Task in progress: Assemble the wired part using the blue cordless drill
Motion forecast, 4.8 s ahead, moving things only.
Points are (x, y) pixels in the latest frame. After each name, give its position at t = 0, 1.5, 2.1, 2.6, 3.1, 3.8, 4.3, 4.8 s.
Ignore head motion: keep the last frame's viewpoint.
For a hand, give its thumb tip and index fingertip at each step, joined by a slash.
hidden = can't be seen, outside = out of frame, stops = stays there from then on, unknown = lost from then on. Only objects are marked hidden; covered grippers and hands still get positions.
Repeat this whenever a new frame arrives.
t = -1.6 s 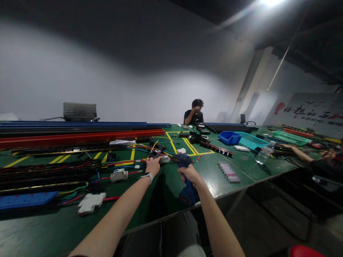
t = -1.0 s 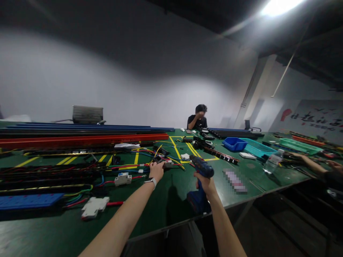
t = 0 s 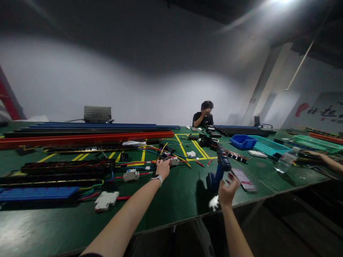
white circuit breaker: (174, 162) (173, 161) (171, 160) (157, 156) (135, 158) (134, 164) stops
long black wired socket strip: (70, 167) (79, 165) (78, 161) (67, 153) (37, 160) (55, 156) (71, 152) (71, 152)
left hand: (169, 164)/(171, 160) (139, 164)/(141, 163) (134, 155)/(138, 154) (114, 148)/(121, 146) (89, 151)/(97, 148) unknown
right hand: (222, 179)/(227, 173) (177, 162)/(176, 157) (175, 161)/(174, 159) (160, 157)/(160, 154) (140, 159)/(139, 158) (139, 166)/(138, 163) (182, 153)/(179, 148) (190, 157)/(188, 150)

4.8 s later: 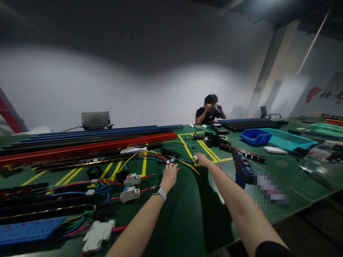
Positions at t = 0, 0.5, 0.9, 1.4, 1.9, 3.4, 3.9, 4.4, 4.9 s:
white circuit breaker: (196, 157) (197, 158) (198, 157) (185, 168) stops
bundle of red, blue and yellow wires: (163, 158) (163, 161) (162, 165) (160, 165) stops
right hand: (198, 162)/(195, 154) (199, 163)/(197, 155) (197, 159)/(199, 154) (188, 161)/(186, 167) (190, 164)/(187, 167) (190, 167)/(188, 169) stops

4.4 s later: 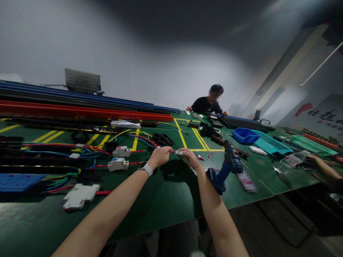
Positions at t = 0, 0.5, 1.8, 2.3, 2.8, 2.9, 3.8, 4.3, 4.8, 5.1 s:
blue cordless drill: (226, 168) (226, 168) (226, 168) (226, 168) (228, 169) (228, 170) (199, 179) stops
left hand: (171, 151)/(172, 153) (171, 150)/(173, 152) (175, 157)/(177, 150) (175, 157)/(175, 155) (176, 154)/(174, 152) stops
right hand: (183, 152)/(179, 151) (183, 152)/(179, 150) (179, 149)/(179, 154) (204, 167)/(203, 165) (221, 164)/(223, 160) (221, 162)/(222, 159) (191, 169)/(192, 168) stops

